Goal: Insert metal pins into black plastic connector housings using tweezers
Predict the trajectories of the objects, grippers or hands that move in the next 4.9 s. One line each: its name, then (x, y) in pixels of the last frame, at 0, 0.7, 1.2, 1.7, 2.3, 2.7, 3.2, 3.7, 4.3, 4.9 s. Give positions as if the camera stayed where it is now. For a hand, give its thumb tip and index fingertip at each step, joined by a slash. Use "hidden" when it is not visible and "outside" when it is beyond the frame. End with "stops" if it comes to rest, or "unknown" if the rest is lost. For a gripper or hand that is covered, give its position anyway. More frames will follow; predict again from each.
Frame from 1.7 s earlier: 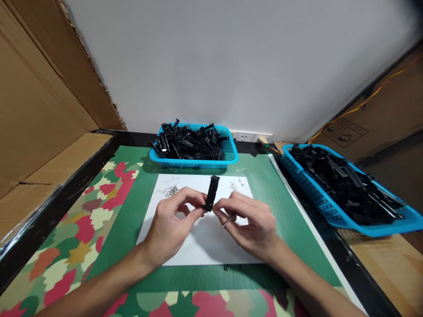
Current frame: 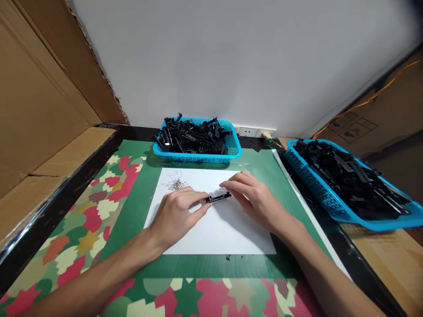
black plastic connector housing: (217, 197) (213, 203) (214, 204) (212, 202) (162, 146) (163, 147) (158, 150) (155, 147) (172, 158) (205, 179)
left hand: (209, 204)/(211, 198) (208, 207)/(212, 207) (209, 209)/(211, 210) (210, 207)/(214, 203) (159, 153)/(156, 157) (157, 152)/(156, 157) (159, 152)/(158, 151) (155, 151)/(152, 150) (177, 162)/(174, 157) (205, 187)/(206, 186)
right hand: (232, 188)/(220, 187) (217, 190)/(216, 195) (217, 192)/(216, 203) (219, 190)/(217, 199) (189, 181)/(187, 184) (189, 180)/(186, 183) (184, 182)/(183, 185) (177, 178)/(181, 181) (193, 182)/(194, 184) (224, 176)/(224, 179)

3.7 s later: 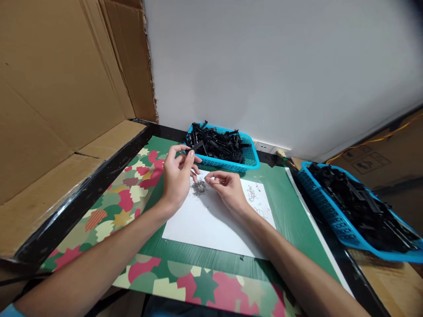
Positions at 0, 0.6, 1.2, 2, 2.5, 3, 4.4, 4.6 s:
black plastic connector housing: (194, 147) (206, 159) (231, 181) (236, 200) (236, 200) (236, 199) (237, 201) (238, 197)
thin metal tweezer tool: hidden hidden hidden hidden hidden (256, 190) (251, 185) (259, 182)
left hand: (195, 150)/(189, 149) (211, 163)/(206, 158) (232, 189)/(230, 188) (237, 208)/(235, 208) (236, 208)/(235, 208) (235, 207)/(235, 208) (233, 207)/(230, 210) (234, 203)/(230, 204)
right hand: (205, 177)/(205, 181) (220, 182)/(218, 185) (247, 183)/(245, 185) (244, 199)/(242, 200) (243, 198)/(242, 201) (250, 190)/(244, 193) (245, 186)/(239, 195) (255, 182)/(246, 186)

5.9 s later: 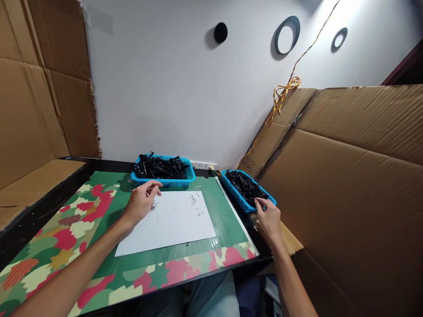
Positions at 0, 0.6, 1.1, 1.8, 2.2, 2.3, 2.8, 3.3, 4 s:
black plastic connector housing: hidden hidden (171, 173) (174, 199) (168, 190) (167, 191) (166, 191) (161, 187) (164, 194)
left hand: (159, 186)/(162, 186) (148, 185)/(152, 183) (147, 185)/(152, 184) (176, 201)/(178, 197) (166, 191)/(165, 191) (165, 190)/(163, 191) (165, 189)/(162, 190) (159, 183)/(158, 184) (167, 190)/(167, 185)
right hand: (256, 199)/(254, 199) (185, 180)/(181, 180) (172, 177)/(170, 175) (177, 201)/(173, 199) (181, 202)/(178, 204) (178, 206)/(175, 207) (177, 207)/(176, 207) (176, 208)/(175, 210) (181, 195)/(181, 197)

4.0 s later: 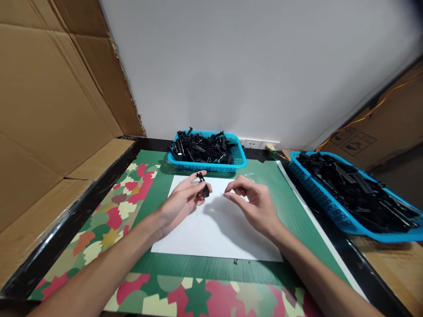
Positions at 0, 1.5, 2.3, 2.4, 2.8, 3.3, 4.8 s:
black plastic connector housing: (203, 185) (214, 211) (214, 215) (214, 216) (213, 214) (214, 205) (216, 203)
thin metal tweezer tool: hidden hidden (230, 220) (230, 221) (230, 224) (236, 217) (234, 181)
left hand: (206, 181)/(207, 173) (212, 189)/(214, 204) (212, 192)/(212, 207) (212, 192)/(212, 208) (213, 192)/(213, 206) (210, 189)/(211, 199) (218, 209)/(219, 210)
right hand: (227, 192)/(226, 193) (224, 217)/(226, 222) (223, 226)/(222, 230) (223, 226)/(222, 230) (222, 227)/(220, 229) (221, 219)/(222, 212) (235, 178)/(234, 183)

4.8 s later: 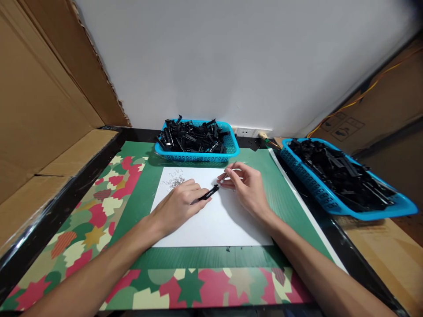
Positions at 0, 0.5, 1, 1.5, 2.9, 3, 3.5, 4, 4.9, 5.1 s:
black plastic connector housing: (208, 194) (208, 195) (208, 194) (198, 175) (207, 187) (207, 187) (215, 205) (211, 195) (184, 170) (187, 169)
thin metal tweezer tool: (226, 170) (225, 172) (225, 173) (235, 166) (220, 181) (220, 181) hidden hidden (205, 197) (237, 175)
left hand: (210, 199)/(211, 200) (210, 199)/(211, 201) (210, 199)/(214, 200) (197, 174)/(200, 168) (209, 185)/(210, 191) (208, 184)/(209, 190) (211, 187)/(210, 199) (210, 185)/(213, 194) (178, 162)/(175, 170) (183, 163)/(183, 170)
right hand: (227, 167)/(226, 173) (221, 172)/(222, 178) (220, 175)/(221, 181) (229, 170)/(225, 170) (214, 181)/(214, 185) (214, 181)/(214, 185) (214, 184)/(215, 188) (213, 184)/(213, 185) (206, 196)/(201, 201) (231, 176)/(228, 180)

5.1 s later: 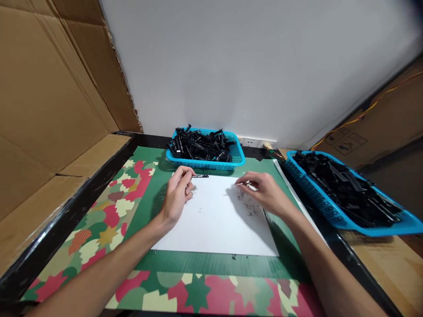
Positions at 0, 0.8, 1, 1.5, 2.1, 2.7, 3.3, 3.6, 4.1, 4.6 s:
black plastic connector housing: (198, 176) (210, 187) (216, 195) (213, 208) (218, 213) (218, 210) (218, 212) (221, 213) stops
thin metal tweezer tool: (243, 184) (244, 185) hidden hidden hidden hidden (251, 206) (251, 207) (248, 213) (248, 211)
left hand: (194, 171)/(193, 177) (210, 182)/(208, 186) (213, 184)/(214, 192) (213, 186)/(220, 201) (217, 188)/(222, 205) (216, 188)/(223, 203) (217, 189)/(221, 198) (218, 191)/(221, 198) stops
right hand: (238, 185)/(234, 189) (239, 185)/(239, 189) (239, 184)/(240, 185) (224, 202)/(227, 198) (219, 200)/(221, 197) (219, 198)/(216, 193) (220, 198)/(220, 197) (220, 199)/(222, 198) (221, 200)/(217, 201) (223, 198)/(219, 197)

